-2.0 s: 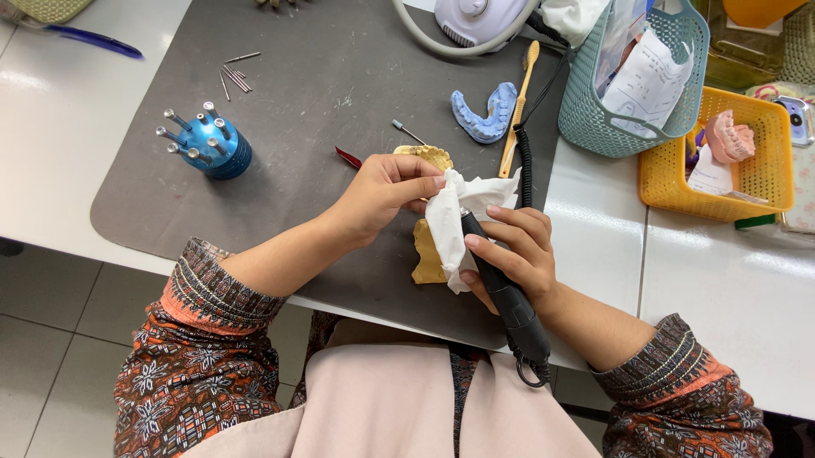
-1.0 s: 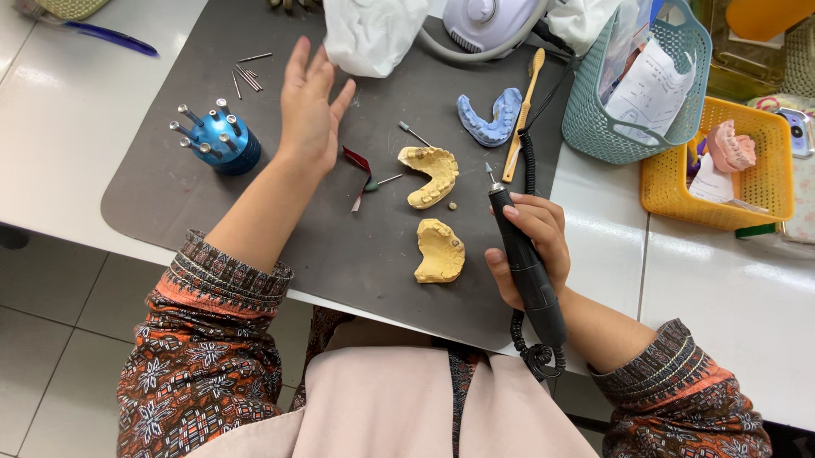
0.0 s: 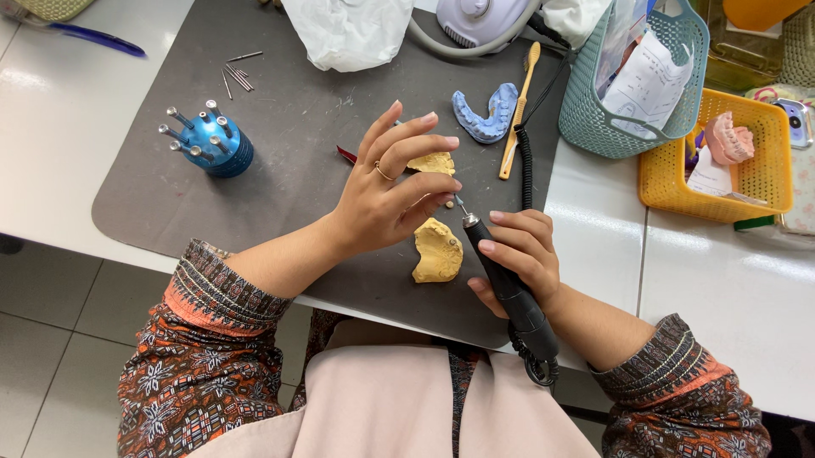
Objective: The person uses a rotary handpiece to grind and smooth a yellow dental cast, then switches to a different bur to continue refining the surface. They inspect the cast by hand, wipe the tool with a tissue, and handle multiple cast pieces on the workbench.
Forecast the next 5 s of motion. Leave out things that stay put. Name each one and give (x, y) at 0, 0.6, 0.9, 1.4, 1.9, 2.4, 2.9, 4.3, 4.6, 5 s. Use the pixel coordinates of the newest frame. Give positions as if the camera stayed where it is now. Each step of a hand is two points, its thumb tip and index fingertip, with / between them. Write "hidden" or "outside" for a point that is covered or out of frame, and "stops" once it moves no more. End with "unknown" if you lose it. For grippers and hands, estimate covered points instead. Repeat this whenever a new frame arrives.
black rotary handpiece: (512, 290) (507, 289) (506, 292) (535, 251) (516, 239) (500, 255) (504, 249) (522, 238) (513, 228) (515, 242)
teal-tipped bur: (460, 204) (458, 203) (455, 211) (493, 157) (483, 164) (481, 169) (490, 156) (587, 149) (562, 140) (558, 165)
small beige dental crown: (448, 204) (448, 204) (448, 204) (448, 204) (430, 175) (413, 148) (397, 123) (391, 128) stops
left hand: (454, 198)/(452, 188) (452, 204)/(444, 192) (454, 208)/(445, 198) (447, 202)/(455, 181) (447, 209)/(444, 202) (451, 171)/(448, 165) (396, 108)/(387, 99) (508, 301)/(490, 285) (506, 290)/(490, 281) (507, 286)/(487, 291)
right hand: (468, 275)/(485, 244) (462, 273)/(476, 249) (460, 277)/(475, 251) (490, 231)/(510, 200) (507, 222)/(486, 203) (506, 224)/(479, 206) (510, 219)/(486, 197) (516, 239)/(493, 233) (535, 202)/(506, 183) (578, 149)/(550, 152)

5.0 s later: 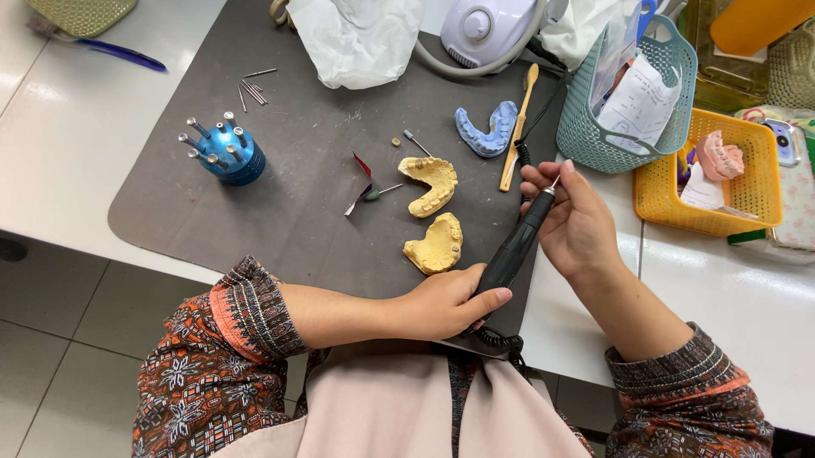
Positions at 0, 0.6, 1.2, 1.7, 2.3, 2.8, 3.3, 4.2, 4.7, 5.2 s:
black rotary handpiece: (514, 251) (485, 234) (488, 208) stops
teal-tipped bur: (556, 179) (540, 203) (550, 186) (536, 210) (511, 210) (509, 209) (509, 209) (431, 358) (427, 361) (423, 364)
left hand: (507, 296)/(488, 301) (501, 271)/(487, 272) (480, 410)/(554, 333) (488, 275)/(510, 262) (324, 81)/(298, 42) (332, 85)/(322, 52) (329, 86)/(310, 52) (295, 96)/(271, 37) (268, 85)/(245, 18) (268, 90)/(234, 14)
right hand: (575, 164)/(549, 167) (542, 205)/(521, 206) (547, 192)/(527, 199) (526, 215)/(520, 203) (505, 214)/(499, 213) (504, 214)/(496, 213) (505, 214)/(496, 215) (456, 371)/(441, 382) outside (419, 372)/(408, 357)

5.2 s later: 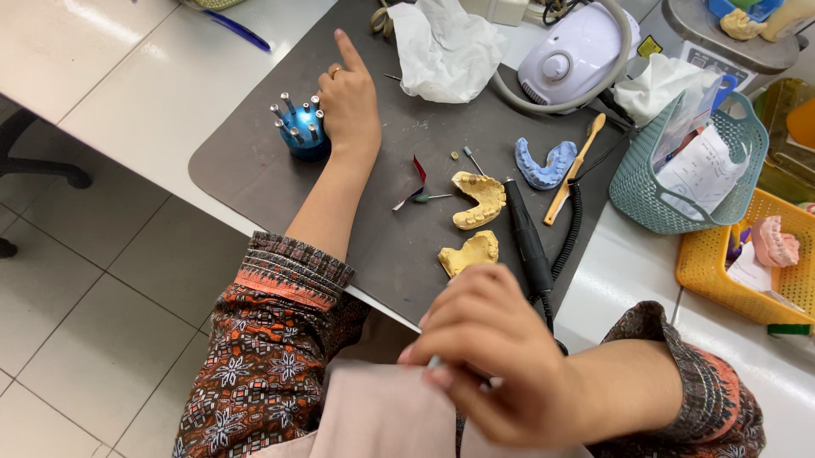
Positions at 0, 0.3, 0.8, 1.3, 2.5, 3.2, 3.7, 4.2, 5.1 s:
teal-tipped bur: (434, 363) (519, 232) (502, 242) (492, 263) (520, 249) (526, 224) (529, 224) (553, 284) (549, 311)
thin metal bur: hidden (470, 105) (497, 196) (499, 240) (511, 245) hidden hidden (537, 278) (538, 295)
thin metal bur: hidden hidden hidden hidden hidden hidden (394, 36) (529, 246) (534, 290)
left hand: (345, 86)/(334, 16) (463, 113)/(470, 91) (487, 204)/(493, 187) (489, 242)/(497, 224) (504, 250)/(510, 233) (350, 79)/(341, 63) (393, 43)/(381, 50) (517, 264)/(526, 252) (520, 312)/(514, 301)
right hand: (429, 369)/(422, 352) (511, 240)/(495, 233) (500, 252)/(481, 248) (489, 274)/(479, 273) (513, 259)/(502, 259) (520, 237)/(512, 235) (522, 238)/(514, 236) (541, 295)/(532, 291) (538, 321)/(530, 318)

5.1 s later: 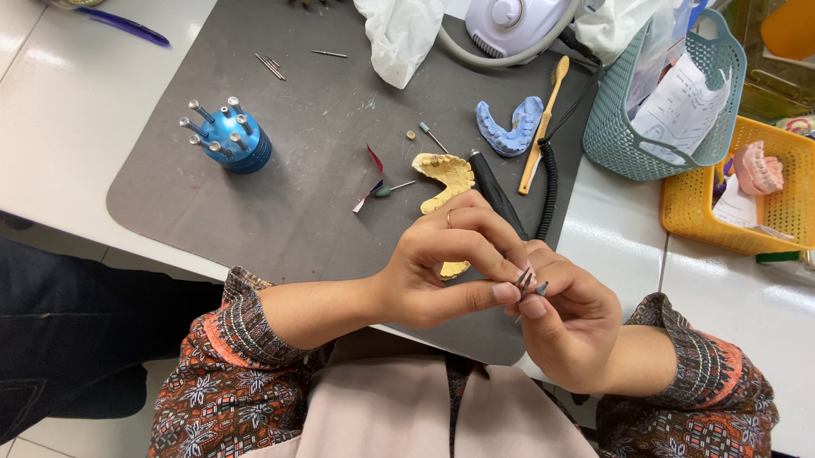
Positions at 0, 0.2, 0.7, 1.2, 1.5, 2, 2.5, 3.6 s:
teal-tipped bur: (541, 289) (538, 291) (583, 288) (534, 321) (532, 330) (537, 335) (545, 250) (516, 218)
thin metal bur: (527, 280) (525, 282) (511, 292) (501, 339) (503, 347) (505, 354) (358, 136) hidden
thin metal bur: (522, 275) (521, 280) (509, 288) (496, 333) (496, 339) (499, 346) (355, 132) (365, 1)
left hand: (511, 302)/(503, 290) (512, 298)/(500, 288) (490, 309)/(485, 299) (476, 352)/(466, 347) (474, 352)/(473, 356) (476, 352)/(478, 363) (332, 153)/(325, 151) outside
right hand: (531, 302)/(522, 300) (525, 303)/(520, 302) (561, 301)/(554, 286) (521, 335)/(516, 321) (522, 343)/(515, 331) (524, 348)/(517, 335) (528, 259)/(532, 258) (508, 235)/(506, 232)

